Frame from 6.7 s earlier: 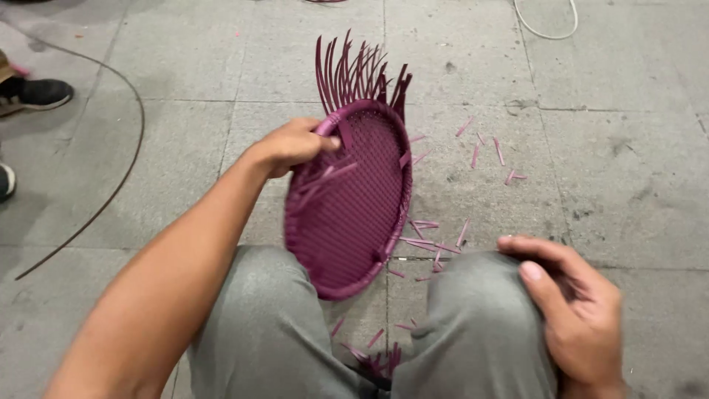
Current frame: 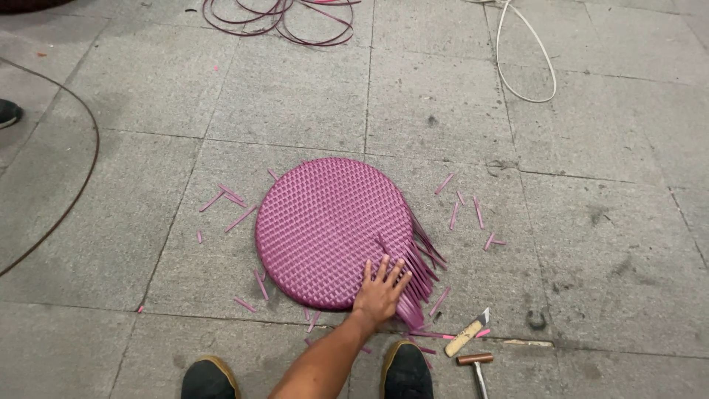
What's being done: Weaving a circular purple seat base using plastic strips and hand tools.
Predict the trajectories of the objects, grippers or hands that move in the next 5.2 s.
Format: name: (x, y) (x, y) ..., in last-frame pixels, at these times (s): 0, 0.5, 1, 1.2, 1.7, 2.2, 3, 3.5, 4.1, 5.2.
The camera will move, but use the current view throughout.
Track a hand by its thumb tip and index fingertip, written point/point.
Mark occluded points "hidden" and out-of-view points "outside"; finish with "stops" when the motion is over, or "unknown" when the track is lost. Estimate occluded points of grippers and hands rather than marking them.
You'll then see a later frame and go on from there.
round purple woven seat base: (335, 233) (334, 228) (329, 272) (326, 354) (350, 387) (352, 396) outside outside outside outside
left hand: (395, 294)/(408, 270) (388, 228)/(381, 227) (272, 241)/(300, 237) (287, 377)/(312, 336) outside unknown

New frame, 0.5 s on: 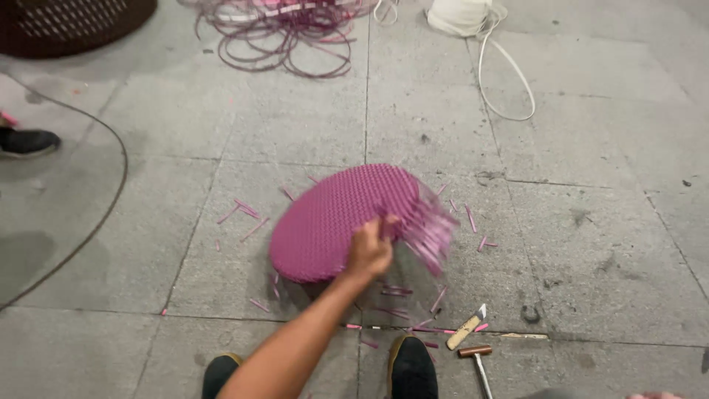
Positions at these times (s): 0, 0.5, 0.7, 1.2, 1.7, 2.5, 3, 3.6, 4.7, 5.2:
round purple woven seat base: (346, 224) (343, 253) (343, 309) (363, 365) (365, 363) (369, 358) (362, 370) (341, 363) (335, 357) (323, 342)
left hand: (393, 222)/(387, 224) (296, 225)/(319, 224) (312, 325)/(331, 298) outside unknown

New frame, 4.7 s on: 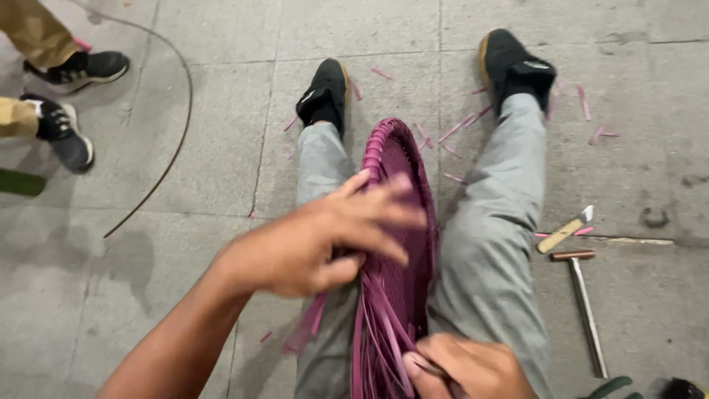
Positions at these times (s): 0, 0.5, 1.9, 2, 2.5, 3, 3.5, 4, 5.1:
round purple woven seat base: (394, 264) (379, 249) (404, 253) (403, 252) (400, 259) (393, 264) (392, 264) (400, 249) (391, 249)
blue-handled metal awl: (441, 375) hidden (469, 295) (463, 301) (452, 309) (440, 304) hidden hidden (445, 286)
left hand: (347, 274)/(403, 267) (358, 285)/(358, 286) (422, 220)/(417, 238) (423, 218)/(418, 236) (443, 245)/(426, 252) (407, 248)/(386, 235) (404, 258)/(401, 242) (386, 266)/(400, 226) (366, 248)/(399, 221)
right hand: (417, 354)/(424, 353) (420, 303)/(398, 286) (441, 290)/(421, 264) (436, 296)/(417, 272) (428, 300)/(409, 277) (409, 289)/(403, 280) (415, 294)/(407, 283) (426, 271)/(410, 256) (389, 289)/(407, 258)

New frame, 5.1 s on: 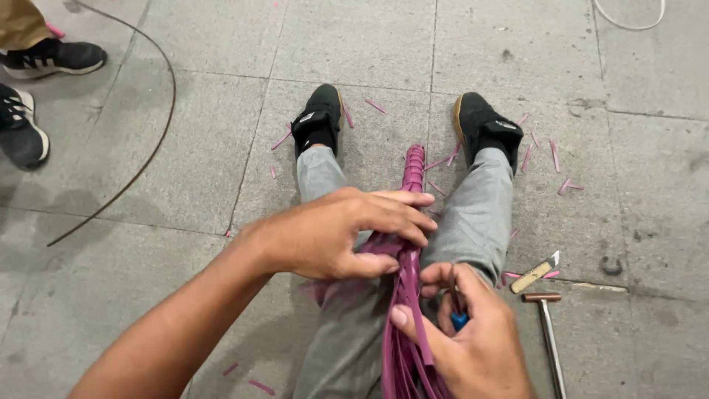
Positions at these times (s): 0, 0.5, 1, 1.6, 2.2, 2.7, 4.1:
round purple woven seat base: (408, 273) (416, 267) (429, 267) (422, 265) (417, 273) (407, 291) (413, 271)
blue-handled metal awl: (458, 313) (452, 304) (447, 296) hidden hidden hidden (451, 300)
left hand: (388, 271)/(422, 246) (398, 280)/(425, 257) (412, 282)/(433, 258) (440, 256)/(411, 254) (442, 260)/(418, 257) (413, 279)/(410, 248) (401, 301)/(419, 261)
right hand: (401, 312)/(418, 282) (458, 307)/(443, 269) (439, 295)/(423, 274) (421, 289)/(408, 278) (419, 285)/(403, 277) (428, 304)/(410, 284) (420, 289)/(422, 302)

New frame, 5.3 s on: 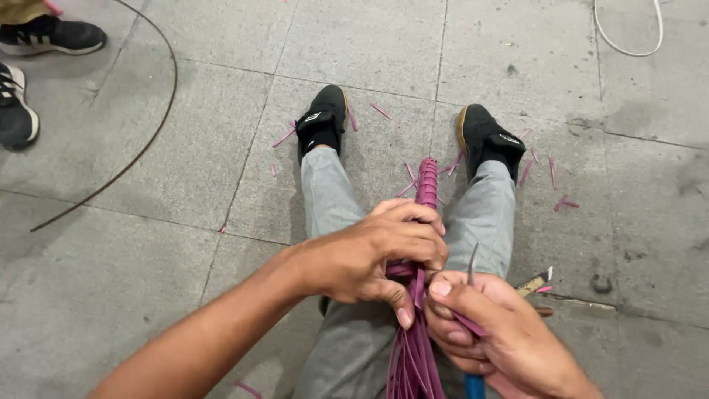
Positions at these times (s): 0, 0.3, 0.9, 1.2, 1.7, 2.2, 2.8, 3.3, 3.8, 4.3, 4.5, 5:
round purple woven seat base: (417, 282) (415, 283) (431, 284) (432, 285) (431, 279) (427, 288) (428, 279) (425, 296) (437, 292) (433, 284) (430, 281) (414, 275)
blue-handled metal awl: (472, 321) (486, 332) (466, 324) (485, 334) (472, 314) hidden hidden hidden hidden (475, 304) hidden hidden
left hand: (402, 335)/(431, 277) (398, 338)/(425, 276) (416, 276)/(426, 258) (413, 279)/(449, 265) (417, 279)/(452, 264) (448, 269)/(437, 267) (436, 249)/(417, 242) (444, 277)/(433, 266) (449, 263)/(437, 252) (422, 308)/(440, 266) (415, 293)/(442, 260) (395, 308)/(414, 265)
right hand: (439, 291)/(437, 321) (447, 329)/(444, 328) (454, 323)/(427, 290) (445, 309)/(420, 276) (445, 307)/(426, 291) (441, 298)/(433, 275) (433, 296)/(430, 275) (444, 308)/(427, 299) (445, 293)/(427, 288) (444, 295)/(446, 314) (469, 339)/(475, 352) (432, 303)/(440, 326)

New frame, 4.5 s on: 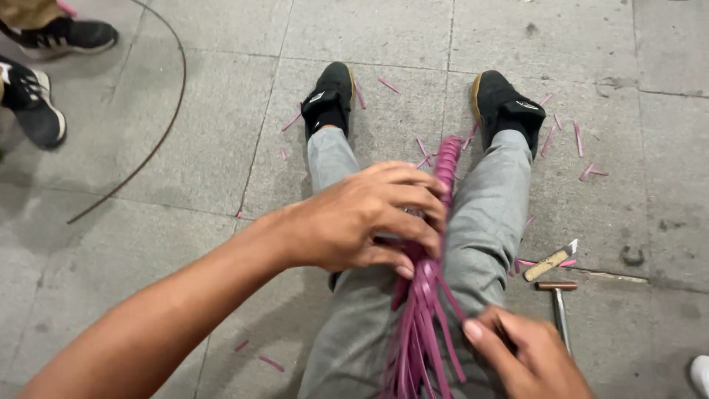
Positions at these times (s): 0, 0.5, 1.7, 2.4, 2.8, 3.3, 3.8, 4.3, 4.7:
round purple woven seat base: (429, 268) (409, 263) (418, 269) (416, 269) (417, 269) (426, 283) (431, 277) (425, 275) (423, 282)
blue-handled metal awl: hidden hidden hidden hidden (507, 298) hidden hidden hidden (468, 292)
left hand: (407, 284)/(434, 248) (387, 300)/(406, 254) (415, 271)/(420, 246) (399, 261)/(434, 243) (403, 254)/(437, 230) (419, 295)/(434, 291) (437, 237)/(421, 225) (432, 254)/(424, 246) (435, 264)/(438, 259)
right hand: (474, 325)/(482, 338) (431, 291)/(441, 314) (448, 321)/(461, 333) (463, 289)/(439, 260) (460, 291)/(437, 251) (458, 290)/(445, 264) (449, 281)/(437, 256) (463, 300)/(441, 260) (433, 277)/(418, 272)

